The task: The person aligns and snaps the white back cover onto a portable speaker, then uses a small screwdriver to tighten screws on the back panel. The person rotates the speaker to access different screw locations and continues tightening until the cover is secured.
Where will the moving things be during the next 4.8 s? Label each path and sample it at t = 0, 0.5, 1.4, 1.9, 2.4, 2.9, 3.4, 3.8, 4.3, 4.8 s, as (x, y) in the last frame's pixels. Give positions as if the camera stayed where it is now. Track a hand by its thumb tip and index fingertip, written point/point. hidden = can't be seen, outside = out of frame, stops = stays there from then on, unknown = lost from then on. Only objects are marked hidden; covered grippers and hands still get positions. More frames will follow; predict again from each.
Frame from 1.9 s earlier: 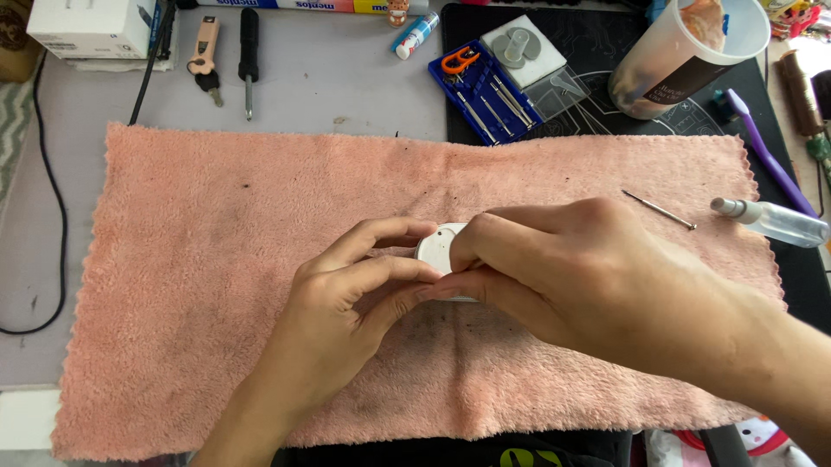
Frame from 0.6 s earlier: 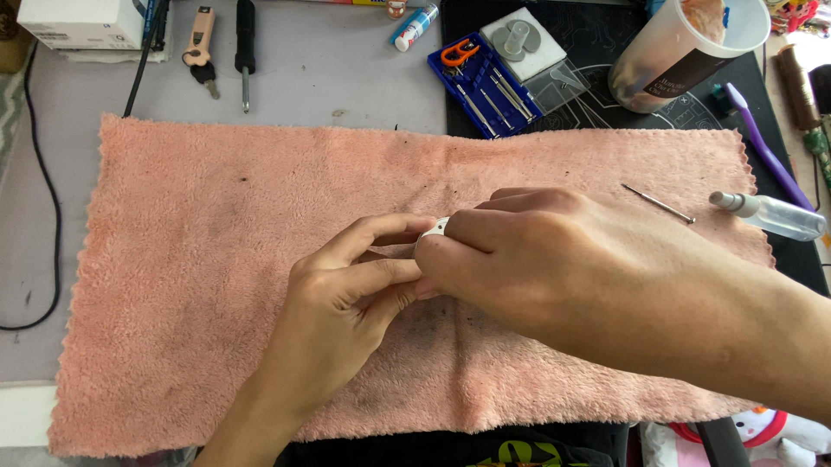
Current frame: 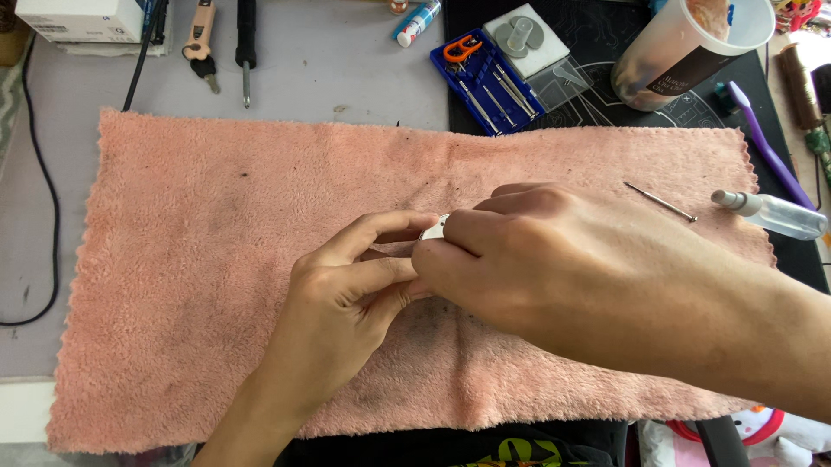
white portable speaker: (438, 233) (455, 283) (428, 266) (436, 259) (541, 252) (563, 249) (555, 254) (542, 258) (533, 257) (543, 260)
small silver precision screwdriver: hidden (442, 275) hidden hidden (707, 205) (669, 245) hidden hidden hidden hidden
left hand: (437, 283)/(448, 277) (435, 282)/(438, 261) (443, 299)/(408, 179) (442, 298)/(399, 174) (491, 301)/(467, 196) (546, 291)/(536, 218) (540, 296)/(530, 218) (535, 309)/(519, 174) (528, 311)/(477, 148) (525, 311)/(485, 159)
right hand: (506, 244)/(496, 289) (507, 240)/(491, 273) (479, 209)/(494, 263) (468, 239)/(500, 262) (693, 208)/(701, 206) (671, 243)/(672, 233) (608, 308)/(603, 216) (569, 296)/(545, 217) (566, 306)/(563, 231) (578, 315)/(572, 219)

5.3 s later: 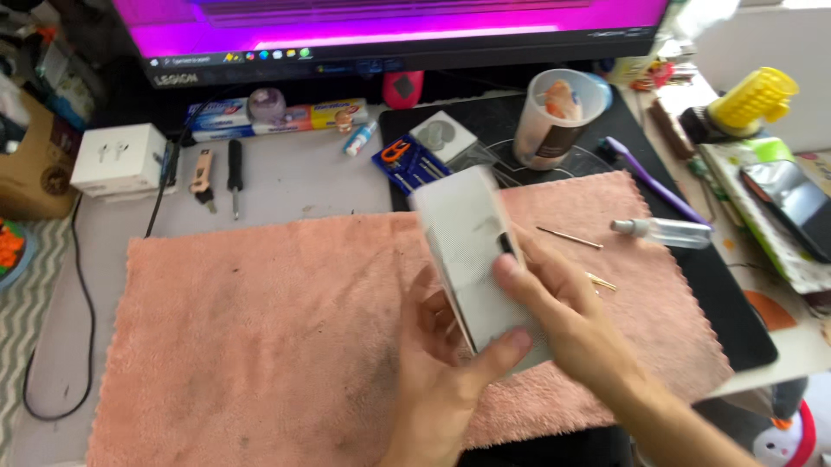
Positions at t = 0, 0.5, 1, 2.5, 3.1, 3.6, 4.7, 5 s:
white portable speaker: (478, 266) (450, 282) (431, 267) (451, 277) (415, 284) (405, 285) (416, 281) (433, 278)
left hand: (518, 335)/(440, 263) (356, 339)/(324, 292) (456, 330)/(422, 280) (435, 329)/(417, 238) (416, 283)/(409, 264) (384, 271)/(394, 252) (387, 293)/(392, 281) (391, 287)/(395, 280)
right hand: (502, 263)/(472, 230) (465, 326)/(448, 253) (468, 284)/(458, 217) (479, 163)/(486, 166) (432, 271)/(434, 274) (423, 280)/(430, 282) (466, 272)/(468, 269) (513, 280)/(521, 260)

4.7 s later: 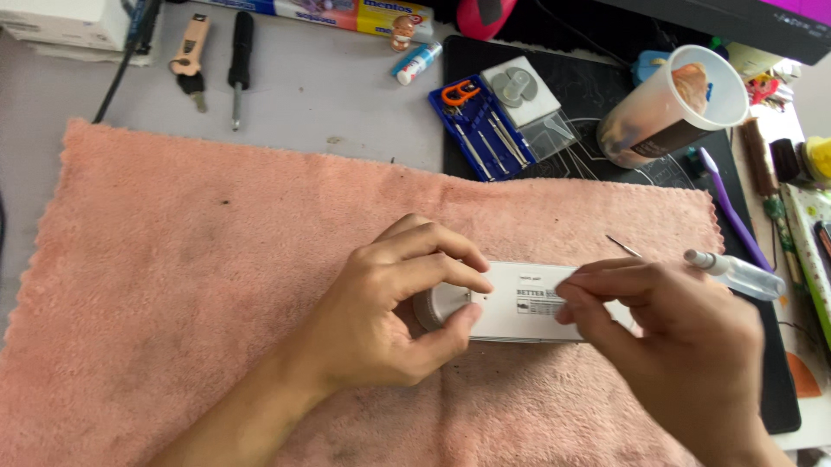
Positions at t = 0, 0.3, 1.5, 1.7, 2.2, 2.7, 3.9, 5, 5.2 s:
white portable speaker: (522, 302) (540, 301) (554, 302) (558, 302) (560, 302) (577, 302) stops
small silver precision screwdriver: hidden hidden hidden hidden hidden (662, 320) (703, 310) (699, 301) (697, 301)
tiny screw: hidden hidden (592, 303) (592, 305) (592, 305) (592, 305) (680, 310) stops
tiny screw: (469, 297) (476, 296) (502, 293) hidden hidden hidden hidden hidden hidden
left hand: (480, 310)/(488, 293) (478, 298)/(486, 290) (497, 302)/(507, 292) (497, 300)/(511, 282) (490, 296)/(501, 283) (543, 334)/(549, 289) (633, 339)/(625, 309) stops
right hand: (568, 293)/(575, 293) (617, 315)/(637, 294) (595, 320)/(587, 291) (596, 321)/(587, 289) (622, 323)/(610, 285) (647, 323)/(642, 308) (719, 305)/(713, 299) (676, 304)/(694, 298) (666, 307)/(698, 300)

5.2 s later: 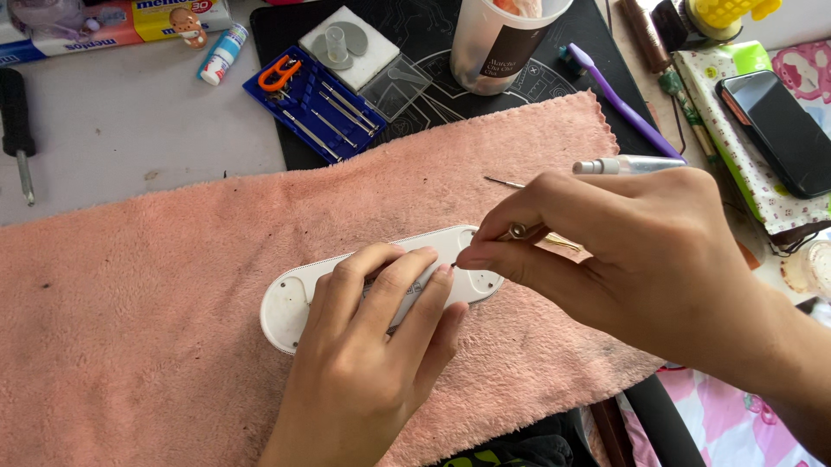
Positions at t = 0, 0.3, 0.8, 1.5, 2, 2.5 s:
small silver precision screwdriver: (493, 243) (486, 234) (492, 238) (460, 263) (478, 242) (468, 252)
left hand: (456, 299)/(442, 275) (455, 297)/(443, 273) (459, 299)/(442, 275) (396, 323)/(375, 286) (289, 325)/(297, 303) (306, 316)/(300, 312)
right hand: (464, 259)/(494, 241) (455, 251)/(488, 236) (446, 265)/(491, 246) (477, 265)/(498, 248) (464, 263)/(465, 221) (462, 254)/(540, 236)

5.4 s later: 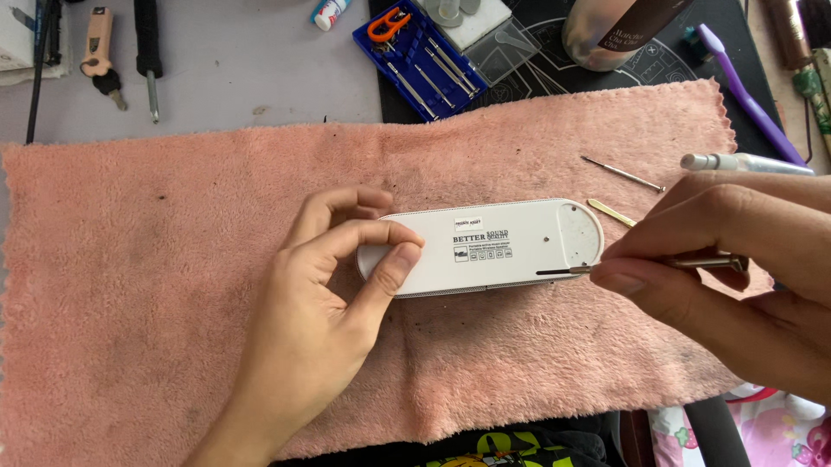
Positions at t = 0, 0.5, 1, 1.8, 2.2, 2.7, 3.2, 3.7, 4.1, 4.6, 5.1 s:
white portable speaker: (480, 248) (487, 244) (491, 246) (491, 246) (455, 272) (453, 269) (452, 270) (448, 269) (439, 254) (436, 257) (444, 262)
small silver precision screwdriver: hidden hidden (646, 228) (528, 262) (439, 250) hidden hidden hidden (428, 254) (428, 255) (442, 250)
left hand: (412, 253)/(418, 250) (424, 262)/(431, 256) (400, 264)/(401, 256) (425, 269)/(419, 236) (424, 262)/(427, 245) (434, 265)/(435, 244) (408, 268)/(430, 245) (410, 267)/(428, 247) (411, 270)/(423, 243) stops

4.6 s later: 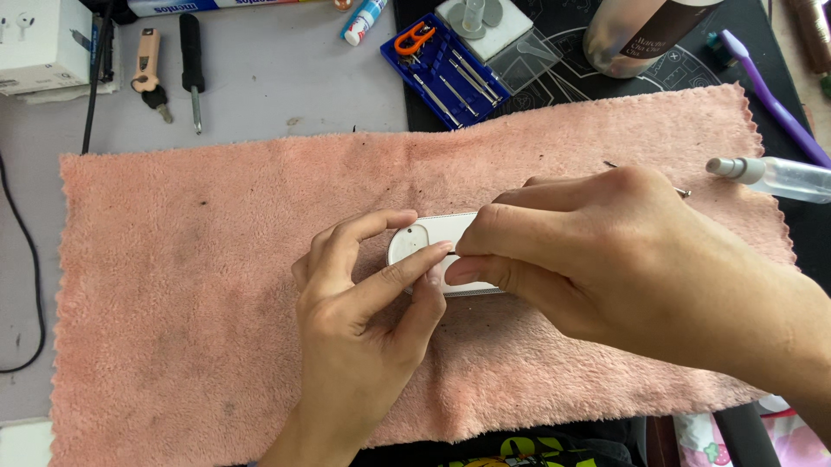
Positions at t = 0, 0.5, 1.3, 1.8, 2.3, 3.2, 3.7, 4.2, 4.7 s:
white portable speaker: (461, 257) (468, 262) (500, 270) (461, 280) (417, 254) (454, 277) (461, 284) (510, 256) (514, 257)
small silver precision screwdriver: (454, 253) (468, 248) hidden hidden hidden hidden hidden (596, 219) (597, 237)
left hand: (436, 271)/(451, 245) (439, 274)/(451, 247) (437, 274)/(449, 257) (441, 281)/(449, 266) (440, 282)/(452, 270) (441, 280)/(414, 213) (444, 283)/(425, 227) (446, 285)/(447, 260) (448, 282)/(454, 260)
right hand: (470, 263)/(474, 265) (448, 277)/(509, 259) (549, 189)/(533, 226) (493, 215)/(495, 261) (484, 216)/(529, 265) (468, 219)/(488, 248) (452, 232)/(510, 264) (612, 224)/(609, 214) (613, 243)/(618, 229)

